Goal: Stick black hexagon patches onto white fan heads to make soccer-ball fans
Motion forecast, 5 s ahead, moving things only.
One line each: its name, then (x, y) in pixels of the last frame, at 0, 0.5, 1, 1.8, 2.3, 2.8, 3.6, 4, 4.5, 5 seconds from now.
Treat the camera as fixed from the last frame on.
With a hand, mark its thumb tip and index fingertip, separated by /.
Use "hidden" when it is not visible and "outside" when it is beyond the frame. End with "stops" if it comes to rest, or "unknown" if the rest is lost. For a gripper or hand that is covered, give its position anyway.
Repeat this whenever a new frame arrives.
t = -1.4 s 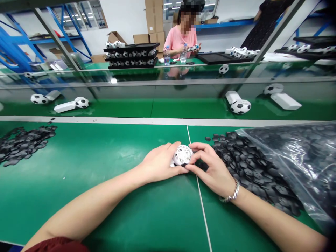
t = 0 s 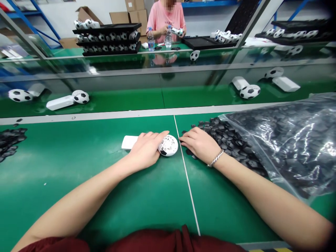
white soccer-ball handheld fan: (159, 145) (158, 143) (159, 144) (159, 143) (160, 144) (160, 143) (165, 143) stops
black hexagon patch: hidden hidden (182, 147) (171, 154) (172, 153) (173, 153) (164, 158) stops
black hexagon patch: hidden hidden hidden hidden hidden hidden hidden (184, 142) (174, 159) (176, 157)
left hand: (155, 149)/(168, 133) (152, 147)/(170, 133) (154, 147)/(170, 133) (177, 159)/(171, 133) (178, 157)/(171, 135) (177, 158)/(172, 137) (171, 162)/(179, 144) (171, 163)/(179, 143) (172, 165)/(180, 146) (176, 164)/(181, 148)
right hand: (181, 143)/(179, 140) (187, 141)/(181, 137) (187, 146)/(180, 145) (175, 154)/(175, 155) (176, 152)/(178, 151) (177, 144)/(176, 137) (187, 138)/(184, 141) (186, 143)/(184, 142) (181, 156)/(173, 159) (179, 157)/(179, 157)

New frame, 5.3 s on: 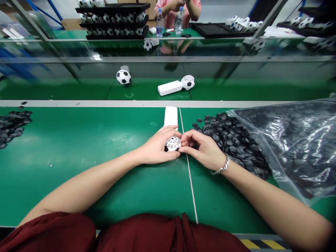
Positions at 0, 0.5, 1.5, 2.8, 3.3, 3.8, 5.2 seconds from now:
white soccer-ball handheld fan: (172, 136) (173, 135) (172, 135) (177, 137) (177, 137) (178, 138) (141, 75)
white soccer-ball handheld fan: hidden hidden (15, 77) (15, 77) (15, 77) (15, 77) (63, 81)
black hexagon patch: (178, 149) (176, 149) (165, 148) (162, 146) (162, 145) (163, 147) hidden
left hand: (178, 154)/(185, 141) (180, 157)/(183, 139) (168, 153)/(178, 134) (173, 150)/(177, 134) (176, 149)/(178, 134) (175, 148)/(177, 135) (98, 83)/(85, 69)
right hand: (179, 149)/(182, 144) (197, 124)/(200, 124) (193, 132)/(188, 132) (177, 147)/(175, 147) (178, 145)/(177, 147) (177, 144)/(178, 147) (187, 145)/(186, 135)

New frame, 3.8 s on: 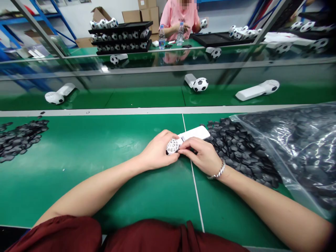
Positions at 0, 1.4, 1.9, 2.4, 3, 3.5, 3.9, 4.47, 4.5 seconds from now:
white soccer-ball handheld fan: (181, 143) (145, 84) stops
white soccer-ball handheld fan: (59, 94) (77, 93) (93, 93) (129, 132) (167, 135) (177, 142) stops
black hexagon patch: hidden hidden hidden hidden hidden (188, 145) (181, 148) stops
left hand: (178, 153)/(180, 139) (106, 92)/(95, 81) (98, 98)/(92, 92) (128, 151)/(136, 128) (168, 147)/(164, 129) (179, 153)/(177, 127) (182, 151)/(178, 128) stops
right hand: (180, 149)/(181, 151) (191, 150)/(189, 140) (190, 149)/(188, 140) (194, 144)/(192, 146) (197, 139)/(193, 140) (192, 144)/(188, 145) (184, 148)/(185, 150) (182, 147)/(182, 132) (182, 147)/(183, 132)

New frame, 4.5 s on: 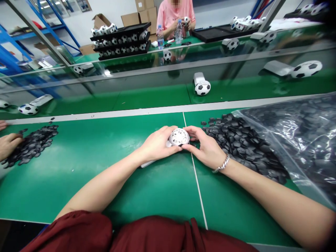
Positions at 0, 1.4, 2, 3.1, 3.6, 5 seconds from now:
white soccer-ball handheld fan: (175, 139) (168, 137) (171, 140) (171, 140) (169, 137) (174, 137)
black hexagon patch: (181, 146) (169, 144) (172, 150) (173, 150) hidden hidden
black hexagon patch: hidden (191, 145) (181, 152) (183, 150) (177, 148) (172, 151)
left hand: (181, 148)/(179, 129) (163, 144)/(180, 130) (187, 156)/(186, 133) (187, 153)/(185, 135) (182, 154)/(182, 132) (187, 158)/(187, 137)
right hand: (183, 146)/(183, 131) (193, 145)/(190, 145) (190, 153)/(181, 155) (183, 151)/(183, 135) (199, 136)/(199, 138) (186, 149)/(186, 149)

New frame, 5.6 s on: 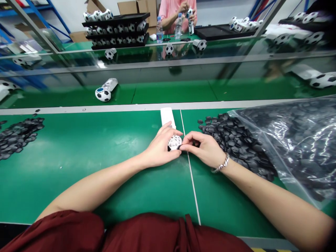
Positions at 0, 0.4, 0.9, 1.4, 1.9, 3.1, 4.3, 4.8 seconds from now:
white soccer-ball handheld fan: (172, 134) (175, 137) (177, 136) (183, 140) (184, 140) (184, 142) (188, 121) (129, 68)
black hexagon patch: (180, 147) (177, 148) (171, 149) (168, 150) (168, 149) (168, 150) (162, 143) hidden
black hexagon patch: hidden hidden hidden hidden (183, 143) (179, 148) (175, 143) hidden
left hand: (179, 151)/(183, 137) (176, 152)/(183, 138) (174, 154)/(179, 135) (172, 155)/(183, 135) (182, 157)/(180, 136) (178, 152)/(182, 137) (173, 146)/(177, 133) (150, 94)/(144, 83)
right hand: (180, 146)/(184, 147) (185, 143)/(190, 143) (194, 150)/(192, 150) (198, 142)/(188, 139) (190, 146)/(182, 144) (182, 148)/(181, 148) (180, 147)/(182, 145) (190, 144)/(188, 136)

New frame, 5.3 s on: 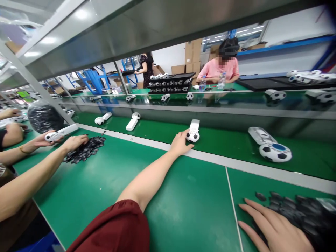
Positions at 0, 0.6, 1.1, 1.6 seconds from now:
white soccer-ball handheld fan: (193, 132) (234, 140) stops
left hand: (193, 145)/(190, 130) (196, 145)/(190, 148) stops

